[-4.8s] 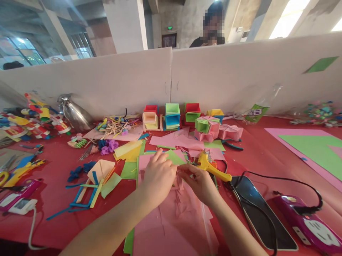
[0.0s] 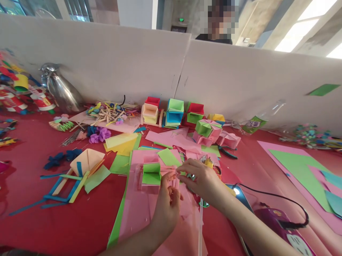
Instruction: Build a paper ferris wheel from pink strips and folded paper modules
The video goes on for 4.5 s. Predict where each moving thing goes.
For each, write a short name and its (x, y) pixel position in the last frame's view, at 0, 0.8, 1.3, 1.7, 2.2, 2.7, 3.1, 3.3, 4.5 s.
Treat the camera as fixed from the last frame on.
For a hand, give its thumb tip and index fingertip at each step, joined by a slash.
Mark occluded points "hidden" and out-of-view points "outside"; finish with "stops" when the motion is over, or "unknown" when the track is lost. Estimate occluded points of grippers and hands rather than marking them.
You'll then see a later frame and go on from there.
pink and green paper ferris wheel: (157, 177) (160, 182) (157, 182) (155, 182) (157, 182) (158, 183) stops
left hand: (178, 185)/(174, 175) (172, 172)/(168, 167) (170, 170)/(163, 175) (165, 170)/(162, 175) (170, 170)/(167, 176) (170, 169)/(170, 175) (170, 169)/(170, 175) (169, 169)/(171, 174) (170, 172)/(168, 177)
right hand: (180, 175)/(176, 172) (183, 179)/(182, 166) (178, 178)/(180, 174) (178, 177)/(175, 168) (180, 175)/(174, 167) (179, 174)/(174, 168) (178, 174)/(174, 169) (178, 173)/(175, 170) (178, 174)/(178, 176)

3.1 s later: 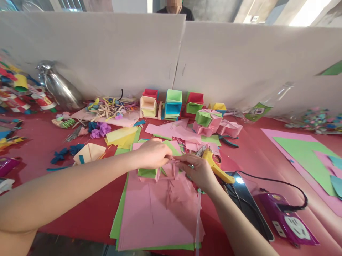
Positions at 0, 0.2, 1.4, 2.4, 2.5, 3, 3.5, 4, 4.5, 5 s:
pink and green paper ferris wheel: (157, 172) (157, 173) (156, 173) (156, 173) (156, 170) (158, 150) (157, 160) (157, 161) (158, 161) (160, 160)
left hand: (167, 158)/(168, 164) (167, 158)/(169, 163) (168, 161)/(166, 165) (175, 159)/(174, 157) (170, 144)/(171, 140) (130, 138)/(137, 136) (138, 152)/(142, 146) (137, 150)/(141, 149) (138, 156)/(141, 147) (142, 155)/(144, 146)
right hand: (176, 163)/(172, 158) (176, 162)/(173, 160) (176, 163)/(176, 165) (178, 164)/(176, 167) (179, 164)/(177, 166) (182, 151)/(180, 154) (182, 160)/(181, 164) (185, 162)/(182, 166) (187, 161)/(184, 164) (187, 159)/(185, 162)

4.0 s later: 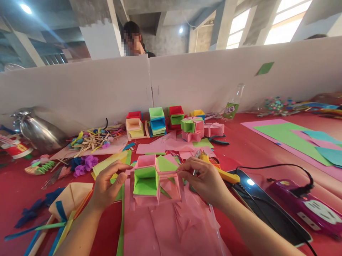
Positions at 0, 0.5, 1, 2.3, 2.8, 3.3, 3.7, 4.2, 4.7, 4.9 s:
left hand: (126, 172)/(131, 170) (129, 179)/(131, 168) (134, 177)/(134, 165) (132, 186)/(138, 175) (129, 189)/(136, 182) (126, 185)/(132, 181) (123, 187)/(134, 182) (123, 186)/(132, 184) (122, 188)/(132, 182) (122, 190)/(135, 184)

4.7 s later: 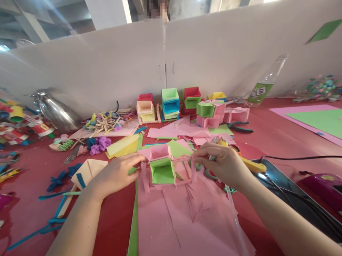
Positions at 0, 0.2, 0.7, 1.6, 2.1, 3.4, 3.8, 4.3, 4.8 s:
pink and green paper ferris wheel: (166, 168) (166, 168) (167, 165) (166, 166) (166, 165) (163, 150) stops
yellow hot glue gun: (244, 161) (244, 161) (244, 161) (244, 161) (244, 161) (218, 187) (188, 199) stops
left hand: (136, 168)/(146, 164) (136, 170)/(149, 165) (138, 167)/(146, 166) (139, 167)/(146, 166) (138, 168)/(144, 167) (156, 158)/(157, 156) (155, 157)/(156, 154) (158, 159)/(159, 157) (159, 160)/(158, 159)
right hand: (196, 156)/(193, 160) (197, 156)/(193, 159) (196, 153)/(195, 157) (196, 155)/(193, 159) (200, 150)/(194, 145) (204, 189)/(203, 188) (187, 200)/(187, 200) (188, 198)/(196, 206) (194, 197)/(197, 206)

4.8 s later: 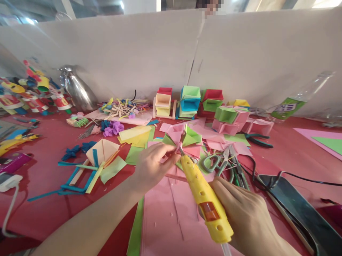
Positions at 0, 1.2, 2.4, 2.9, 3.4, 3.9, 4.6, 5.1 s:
pink and green paper ferris wheel: (183, 146) (182, 145) (190, 153) (186, 157) (184, 158) (183, 159) (184, 163) (185, 165)
yellow hot glue gun: (205, 197) (203, 196) (276, 185) stops
left hand: (179, 154)/(177, 152) (178, 154)/(176, 153) (176, 154)/(177, 151) (178, 156)/(177, 154) (181, 161)/(178, 152) (186, 165)/(176, 154) (177, 155)/(180, 154) (175, 154)/(177, 155)
right hand: (211, 197)/(213, 206) (205, 198)/(215, 209) (252, 156)/(249, 147) (190, 150)/(182, 150) (187, 148)/(183, 152) (186, 146)/(182, 151) (185, 145)/(180, 150) (186, 146)/(178, 153)

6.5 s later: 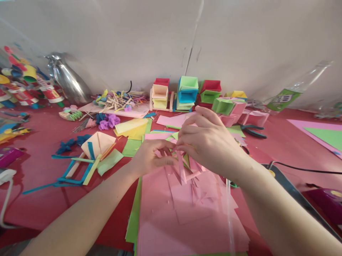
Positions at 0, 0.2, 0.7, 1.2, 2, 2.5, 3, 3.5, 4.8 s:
pink and green paper ferris wheel: (184, 161) (184, 161) (185, 161) (182, 155) (180, 154) (181, 154) (181, 155) (191, 147) (194, 145)
left hand: (180, 158)/(177, 153) (183, 157)/(177, 151) (183, 155)/(178, 151) (162, 136)/(163, 137) (155, 132)/(155, 134) (175, 150)/(172, 142) (178, 149)/(176, 148) (172, 142)/(172, 140) (168, 141)/(167, 136)
right hand: (182, 138)/(180, 148) (181, 137)/(180, 147) (182, 140)/(181, 147) (182, 140)/(181, 147) (183, 139)/(181, 147) (184, 138)/(181, 145) (180, 138)/(178, 144) (198, 120)/(197, 125) (230, 141)/(226, 145)

